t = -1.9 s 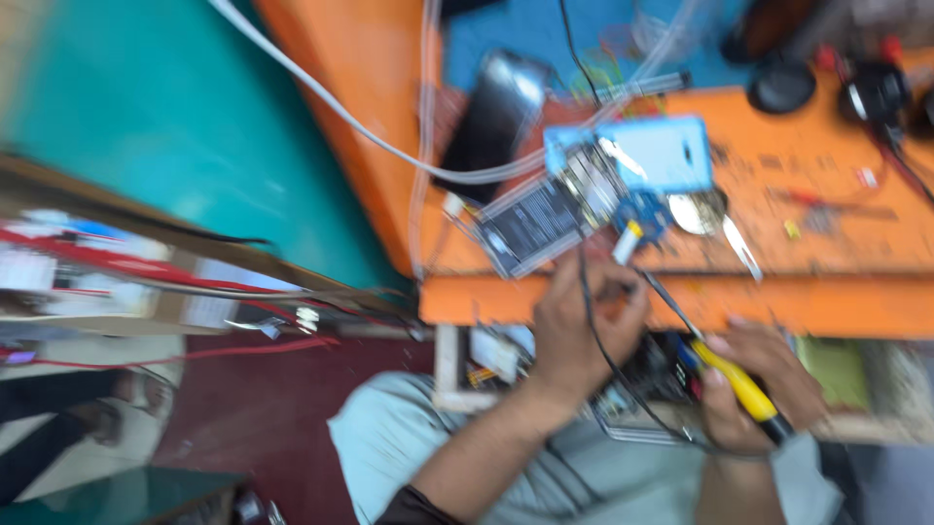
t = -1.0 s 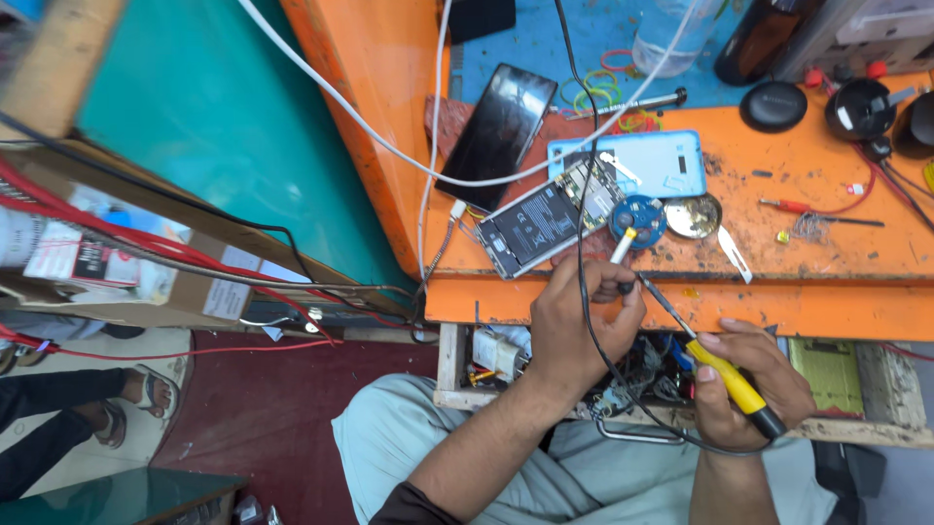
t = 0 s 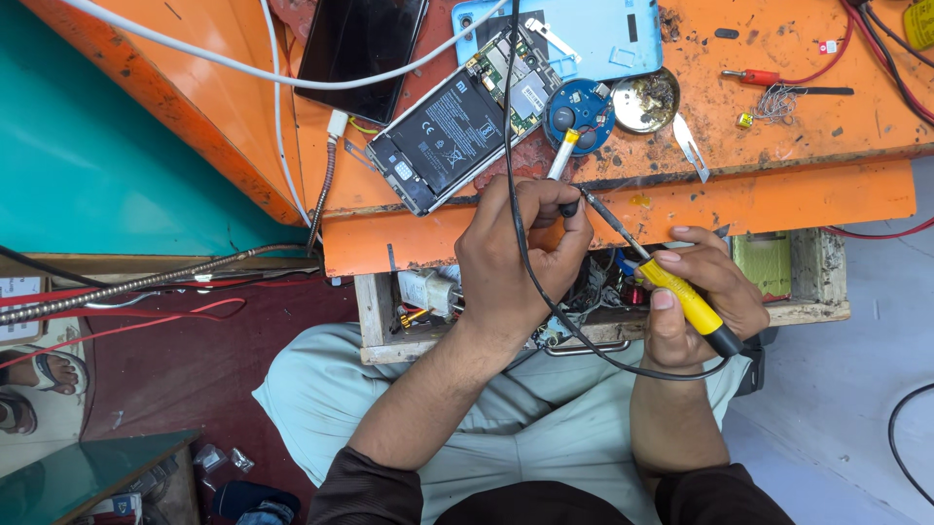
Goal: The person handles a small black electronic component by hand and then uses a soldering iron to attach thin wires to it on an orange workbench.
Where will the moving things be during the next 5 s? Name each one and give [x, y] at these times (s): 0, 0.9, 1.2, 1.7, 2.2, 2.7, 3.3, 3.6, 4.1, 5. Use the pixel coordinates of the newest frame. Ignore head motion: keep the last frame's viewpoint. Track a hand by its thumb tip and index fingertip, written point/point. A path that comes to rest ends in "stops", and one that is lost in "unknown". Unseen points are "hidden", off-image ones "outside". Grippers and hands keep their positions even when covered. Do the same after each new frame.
yellow-handled soldering iron: [671, 286] [674, 282] [666, 285] [654, 289] [659, 289] [662, 289] [668, 285] [666, 284] [666, 284] [726, 230]
right hand: [664, 287]/[670, 256] [666, 286]/[675, 257] [657, 289]/[665, 259] [639, 295]/[645, 271] [646, 295]/[653, 266] [652, 291]/[658, 265] [659, 291]/[670, 263] [656, 293]/[666, 262] [657, 294]/[666, 261] [725, 248]/[743, 213]

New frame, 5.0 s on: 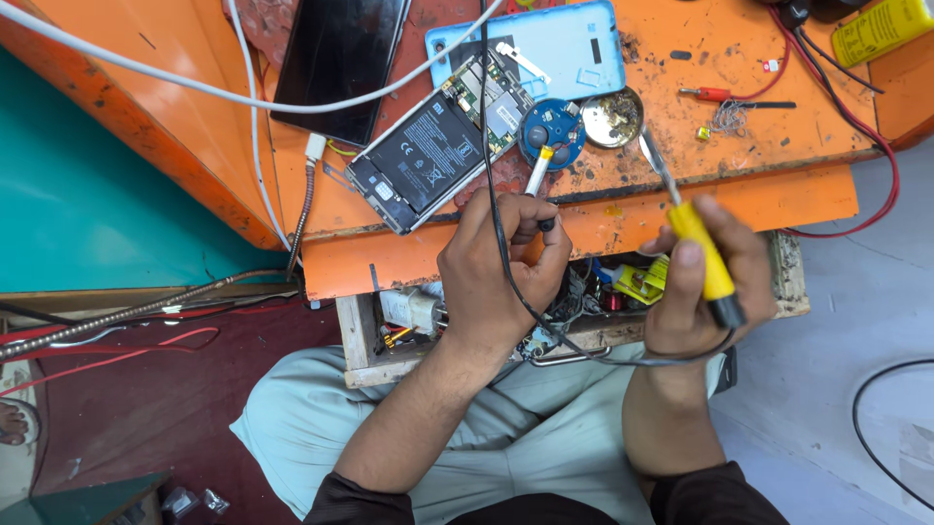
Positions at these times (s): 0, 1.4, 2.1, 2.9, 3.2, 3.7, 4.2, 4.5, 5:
yellow-handled soldering iron: [690, 230] [650, 283] [703, 257] [743, 114] [723, 159] [593, 110] [603, 148] [596, 147] [603, 143]
small black earbud: [546, 223] [543, 221] [546, 222] [534, 230] [534, 231] [494, 198] [510, 205] [509, 208] [510, 216]
tiny yellow battery with thin wires: [703, 133] [703, 133] [703, 133] hidden hidden [533, 155] [542, 187] [540, 191] [542, 195]
left hand: [555, 219]/[546, 214] [550, 219]/[541, 213] [558, 219]/[547, 211] [549, 237]/[525, 218] [551, 241]/[528, 218] [518, 209]/[505, 173] [530, 210]/[515, 184] [531, 212]/[514, 194] [535, 219]/[513, 201]
right hand: [691, 247]/[704, 214] [647, 291]/[649, 258] [705, 287]/[721, 241] [705, 149]/[712, 128] [656, 178]/[683, 165] [554, 163]/[588, 120] [561, 190]/[593, 158] [556, 198]/[583, 159] [562, 199]/[589, 161]

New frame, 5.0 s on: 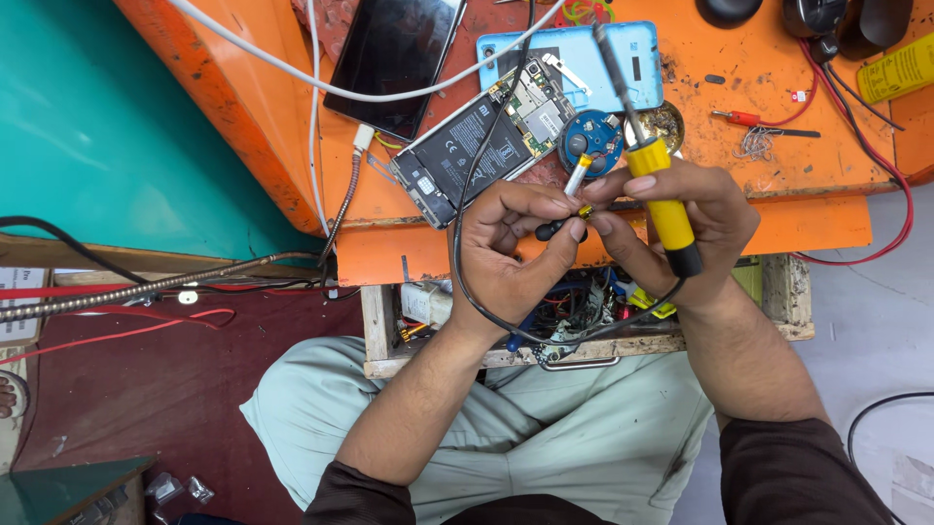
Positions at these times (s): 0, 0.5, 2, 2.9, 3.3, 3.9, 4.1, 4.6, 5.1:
yellow-handled soldering iron: [652, 166] [654, 172] [700, 270] [671, 312] [666, 309] [664, 308] [667, 311] [669, 304] [679, 299]
right hand: [604, 216]/[639, 183] [604, 220]/[645, 182] [668, 286]/[689, 269] [655, 336]/[633, 308] [647, 333]/[629, 307] [648, 336]/[628, 307] [651, 335]/[629, 304] [654, 330]/[630, 303] [670, 326]/[643, 292]

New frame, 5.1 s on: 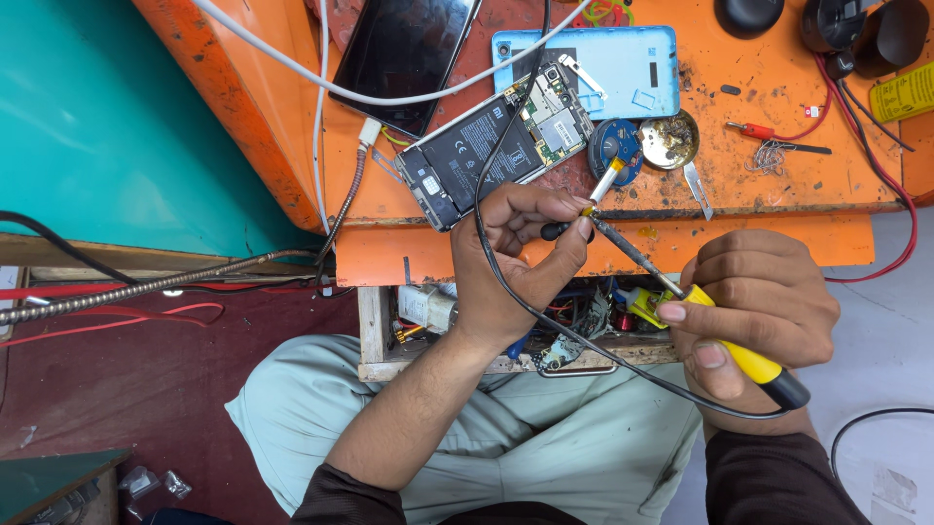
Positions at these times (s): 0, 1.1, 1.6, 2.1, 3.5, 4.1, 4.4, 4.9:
yellow-handled soldering iron: [700, 309] [677, 190] [672, 191] [676, 192] [669, 207] [660, 199] [688, 222] [677, 306]
small black earbud: [553, 229] [564, 236] [569, 235] [616, 253] [575, 238] [574, 237] [560, 226] [551, 214]
tiny yellow battery with thin wires: [587, 211] [599, 222] [608, 222] [614, 226] [599, 235] [594, 230] [582, 216] [572, 200]
left hand: [580, 231]/[563, 211] [589, 241]/[575, 217] [592, 244]/[584, 219] [595, 249]/[588, 219] [591, 247]/[589, 228] [590, 245]/[584, 229] [574, 234]/[568, 218] [568, 218]/[561, 203]
right hand: [692, 337]/[661, 300] [624, 240]/[672, 204] [627, 231]/[666, 193] [636, 231]/[673, 189] [614, 244]/[657, 211] [614, 235]/[651, 200] [639, 261]/[674, 223] [662, 328]/[654, 304]

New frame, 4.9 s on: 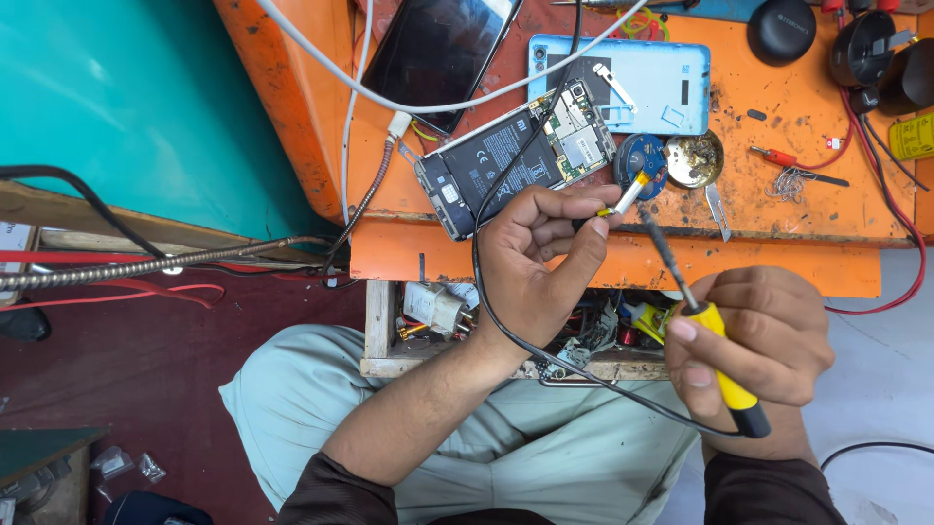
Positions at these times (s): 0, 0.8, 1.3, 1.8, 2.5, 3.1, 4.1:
yellow-handled soldering iron: [705, 325] [687, 332] [689, 333] [692, 333] [690, 218] [724, 205] [727, 211]
small black earbud: [582, 223] [581, 223] [583, 226] [583, 226] [588, 232] [625, 229] [616, 236]
tiny yellow battery with thin wires: [604, 211] [606, 214] [607, 216] [607, 216] [611, 223] [645, 219] [640, 232]
left hand: [599, 229]/[593, 214] [601, 226]/[597, 211] [602, 229]/[597, 214] [601, 231]/[597, 215] [601, 238]/[603, 215] [599, 225]/[623, 209] [613, 255]/[604, 221]
right hand: [689, 346]/[681, 322] [666, 344]/[651, 332] [670, 350]/[653, 331] [670, 351]/[656, 331] [622, 243]/[681, 222] [657, 230]/[715, 205] [652, 241]/[721, 217]

